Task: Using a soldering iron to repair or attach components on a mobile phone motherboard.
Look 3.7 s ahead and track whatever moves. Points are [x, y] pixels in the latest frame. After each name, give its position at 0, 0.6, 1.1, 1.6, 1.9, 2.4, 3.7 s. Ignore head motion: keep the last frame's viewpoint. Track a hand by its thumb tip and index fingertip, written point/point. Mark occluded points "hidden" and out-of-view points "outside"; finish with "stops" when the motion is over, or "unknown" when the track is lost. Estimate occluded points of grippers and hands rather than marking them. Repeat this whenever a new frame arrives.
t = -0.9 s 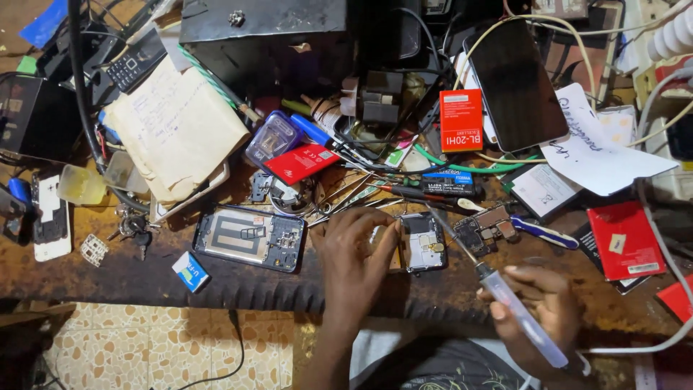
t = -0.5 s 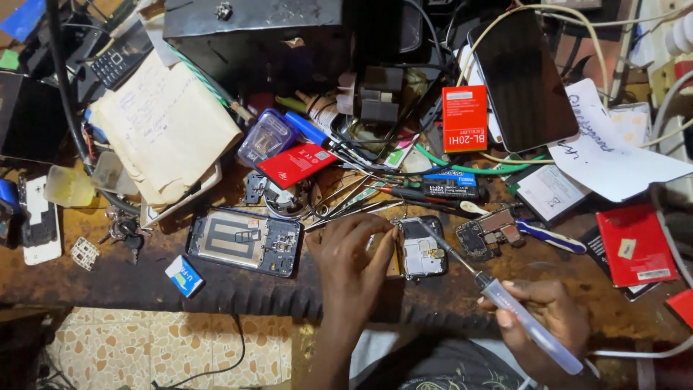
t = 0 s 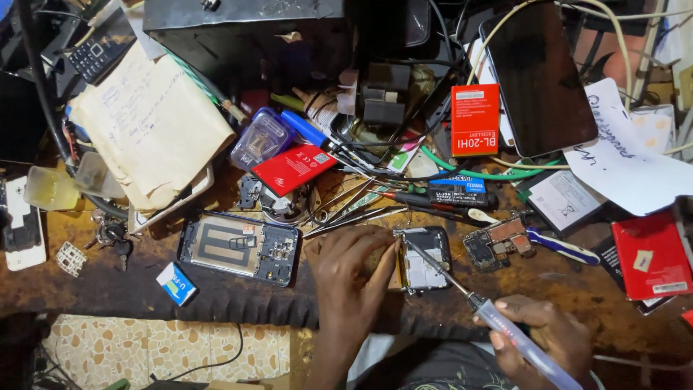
soldering iron with translucent handle: [489, 314] [516, 311] [597, 337] outside outside hidden hidden
left hand: [396, 248]/[392, 237] [397, 248]/[390, 240] [373, 259]/[370, 256] [373, 294]/[371, 287] [359, 299]/[358, 292] [383, 284]/[389, 270] [372, 254]/[376, 240]
right hand: [493, 331]/[501, 309] [522, 332]/[527, 300] [616, 364]/[602, 338] unknown

